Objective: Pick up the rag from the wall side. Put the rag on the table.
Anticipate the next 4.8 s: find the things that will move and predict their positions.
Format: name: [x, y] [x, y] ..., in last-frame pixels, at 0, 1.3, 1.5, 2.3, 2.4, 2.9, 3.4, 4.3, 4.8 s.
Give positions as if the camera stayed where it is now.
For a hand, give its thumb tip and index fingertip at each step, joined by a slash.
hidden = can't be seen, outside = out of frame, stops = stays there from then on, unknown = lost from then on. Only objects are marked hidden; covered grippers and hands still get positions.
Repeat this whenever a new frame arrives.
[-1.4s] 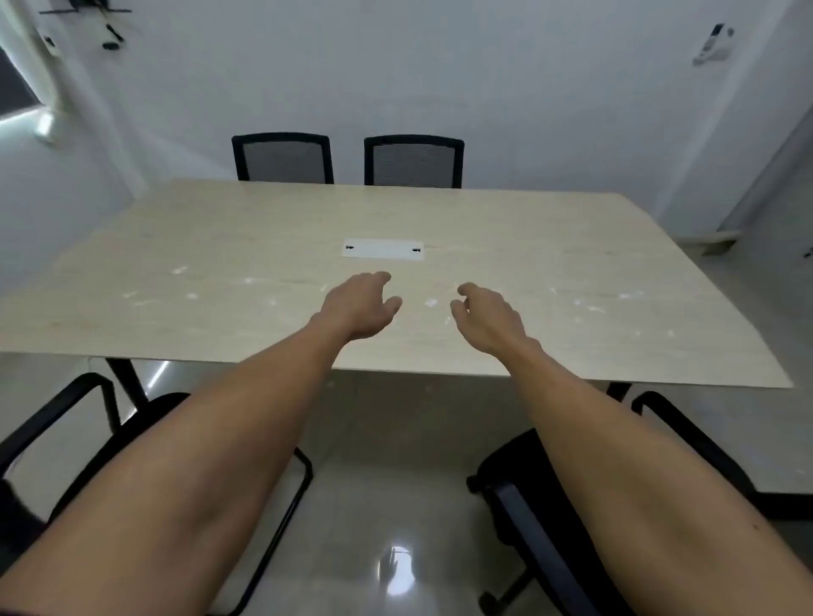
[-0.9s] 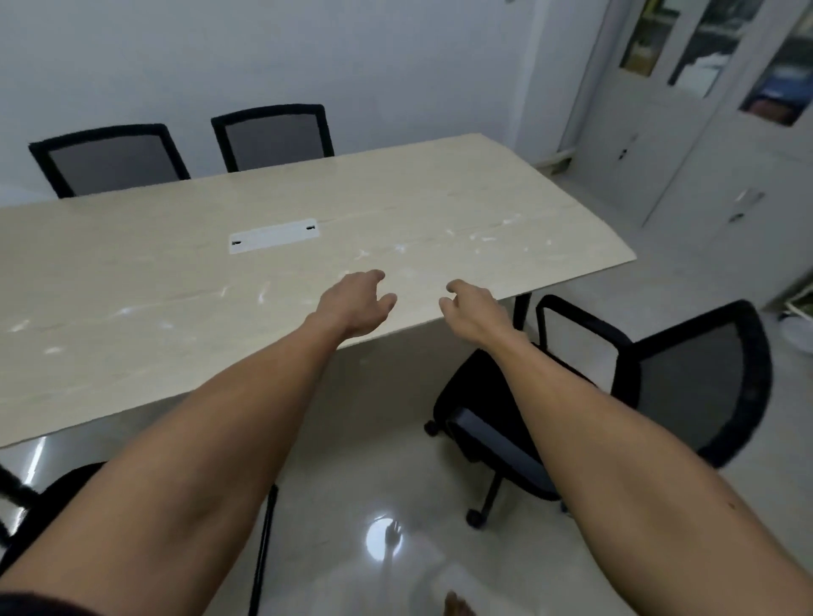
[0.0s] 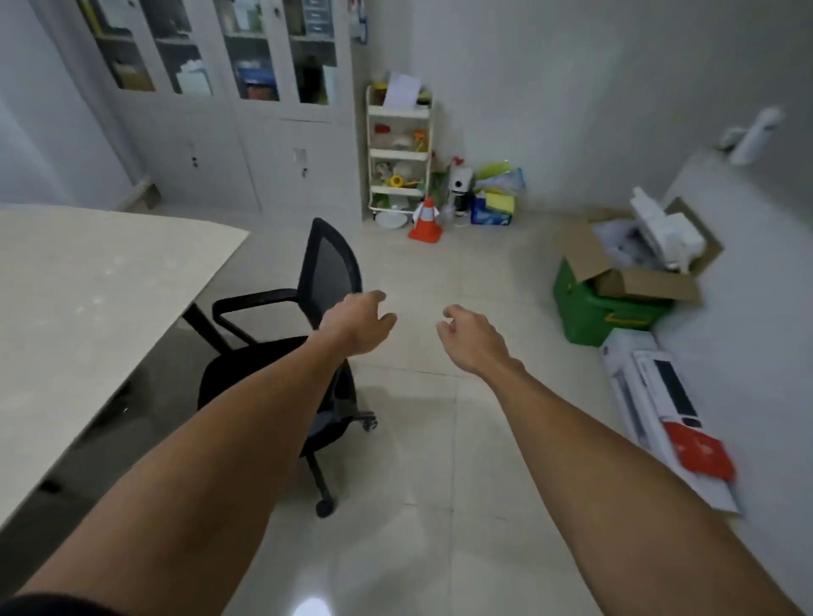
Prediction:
dark folded rag: hidden outside outside outside outside outside outside [651, 273] [419, 316]
left hand: [396, 312]/[384, 296] outside outside outside outside outside outside [615, 251]/[611, 254] [378, 311]/[375, 318]
right hand: [445, 321]/[448, 314] outside outside outside outside outside outside [675, 252]/[674, 254] [423, 281]/[425, 282]

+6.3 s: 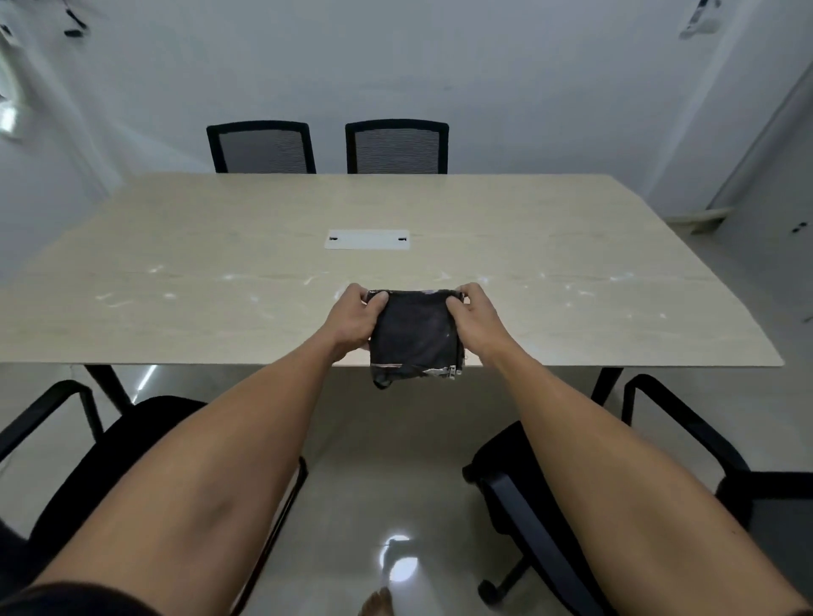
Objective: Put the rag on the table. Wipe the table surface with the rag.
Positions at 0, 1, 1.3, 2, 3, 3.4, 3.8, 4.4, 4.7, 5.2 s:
dark folded rag: [415, 333] [469, 254] [512, 267] [589, 327] [604, 310] [634, 305] [651, 319] [652, 303] [619, 288] [610, 273]
left hand: [386, 292]/[377, 307] [450, 222]/[443, 231] [502, 231]/[495, 241] [562, 306]/[565, 305] [552, 312]/[555, 296] stops
right hand: [453, 300]/[450, 301] [497, 229]/[494, 243] [546, 250]/[540, 263] [623, 328]/[624, 323] [583, 306]/[603, 300] [617, 294]/[642, 295] [637, 304]/[666, 310] [638, 290]/[662, 291] [604, 284]/[619, 278] [594, 269]/[603, 261]

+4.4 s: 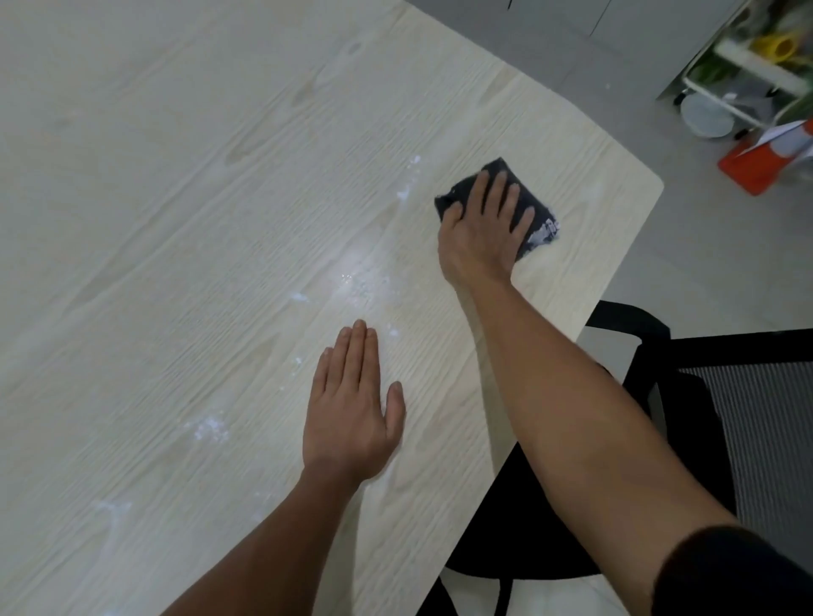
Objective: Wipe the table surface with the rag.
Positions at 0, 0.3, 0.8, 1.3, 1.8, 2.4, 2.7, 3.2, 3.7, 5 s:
dark folded rag: [495, 213] [436, 222] [398, 196] [413, 162] [478, 170] [508, 216] [397, 243] [514, 290] [310, 288] [453, 296]
left hand: [392, 384]/[364, 333] [390, 385]/[364, 335] [388, 384]/[362, 335] [390, 385]/[362, 336] [390, 383]/[363, 334] [389, 385]/[362, 334] [388, 384]/[361, 334] [389, 382]/[363, 331] [333, 473]/[293, 425] [338, 476]/[292, 426]
right hand: [463, 205]/[491, 175] [412, 235]/[418, 196] [370, 210]/[366, 172] [380, 166]/[390, 131] [445, 170]/[458, 138] [477, 216]/[493, 183] [362, 252]/[377, 210] [480, 279]/[513, 254] [281, 318]/[267, 277] [414, 289]/[448, 260]

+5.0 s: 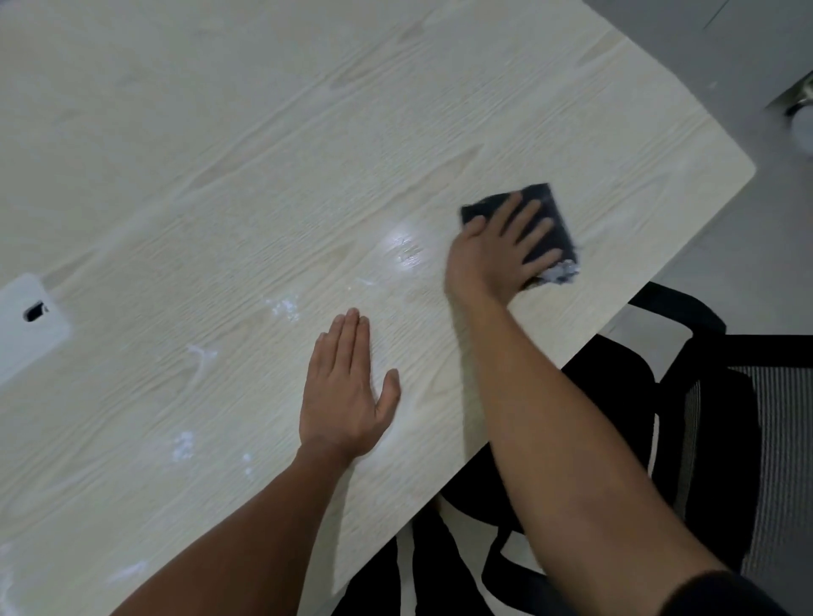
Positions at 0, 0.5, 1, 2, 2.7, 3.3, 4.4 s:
dark folded rag: [518, 238] [537, 207] [384, 240] [544, 275] [483, 289] [470, 300] [290, 321]
left hand: [386, 371]/[355, 320] [388, 371]/[357, 321] [387, 372]/[356, 322] [389, 372]/[356, 320] [378, 376]/[346, 326] [365, 441]/[318, 395] [325, 489]/[275, 448]
right hand: [484, 223]/[520, 203] [507, 207]/[524, 176] [362, 263]/[350, 227] [514, 251]/[557, 237] [444, 281]/[483, 252] [431, 290]/[470, 262] [277, 354]/[253, 320]

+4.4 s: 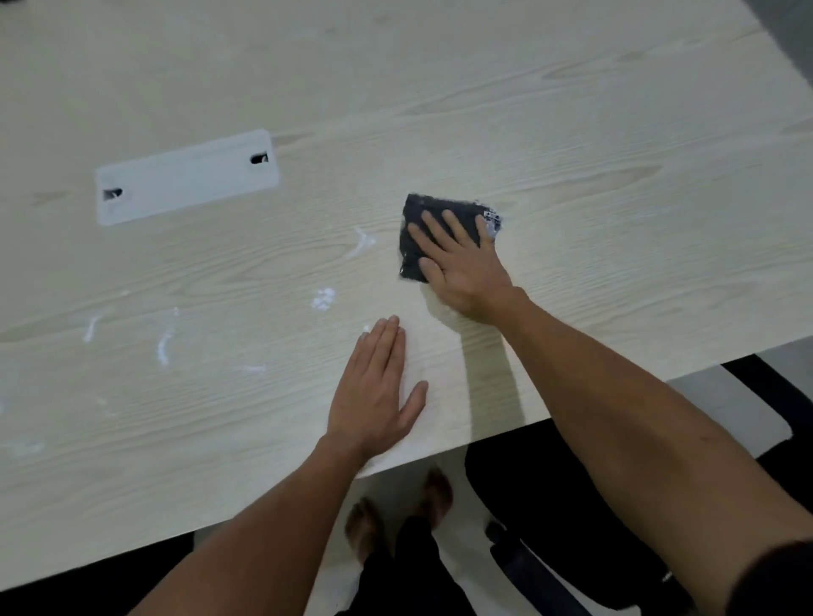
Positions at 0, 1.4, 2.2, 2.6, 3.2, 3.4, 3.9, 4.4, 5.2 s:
dark folded rag: [447, 239] [364, 211] [322, 204] [428, 173] [419, 217] [511, 235] [282, 300] [447, 348] [456, 304]
left hand: [421, 379]/[395, 330] [373, 406]/[343, 350] [371, 404]/[342, 349] [369, 403]/[341, 348] [370, 403]/[343, 349] [370, 404]/[342, 350] [259, 443]/[213, 388] [254, 446]/[203, 393] [254, 444]/[204, 392]
right hand: [427, 259]/[417, 227] [333, 223]/[349, 190] [300, 226]/[298, 194] [400, 182]/[409, 153] [401, 234]/[390, 206] [481, 235]/[500, 208] [255, 324]/[252, 288] [415, 332]/[453, 311] [426, 306]/[451, 275]

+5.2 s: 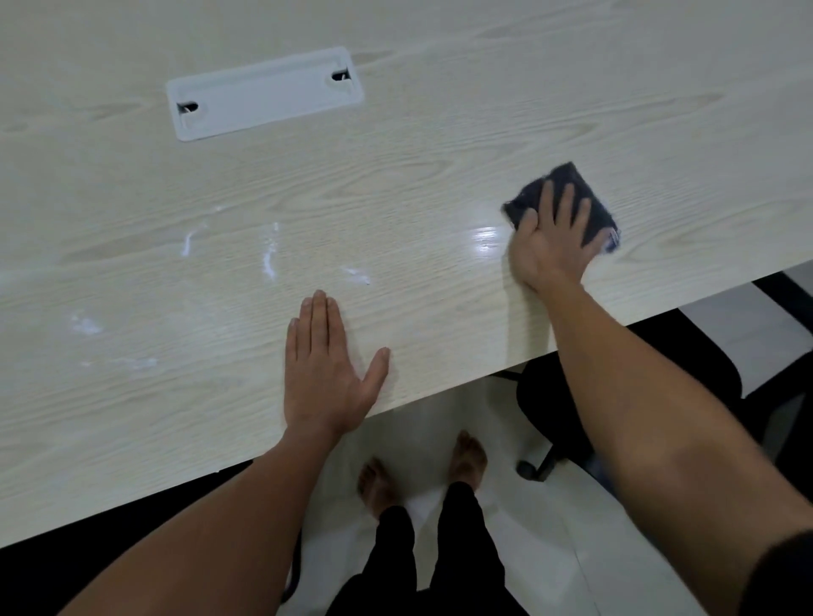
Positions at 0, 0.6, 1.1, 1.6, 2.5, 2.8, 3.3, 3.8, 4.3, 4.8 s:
dark folded rag: [561, 213] [467, 207] [374, 266] [420, 299] [222, 208] [338, 153] [137, 226] [351, 212] [267, 282] [259, 292]
left hand: [378, 349]/[321, 301] [377, 351]/[322, 302] [380, 352]/[316, 300] [299, 373]/[230, 329] [294, 371]/[226, 331] [296, 373]/[227, 332] [292, 370]/[223, 333] [294, 371]/[219, 331] [266, 406]/[187, 378] [258, 416]/[176, 391]
right hand: [534, 214]/[552, 187] [447, 224]/[439, 188] [354, 296]/[339, 262] [383, 289]/[423, 264] [202, 238]/[197, 201] [315, 169]/[318, 138] [121, 261]/[101, 233] [314, 213]/[339, 182] [269, 308]/[238, 288] [222, 311]/[237, 266]

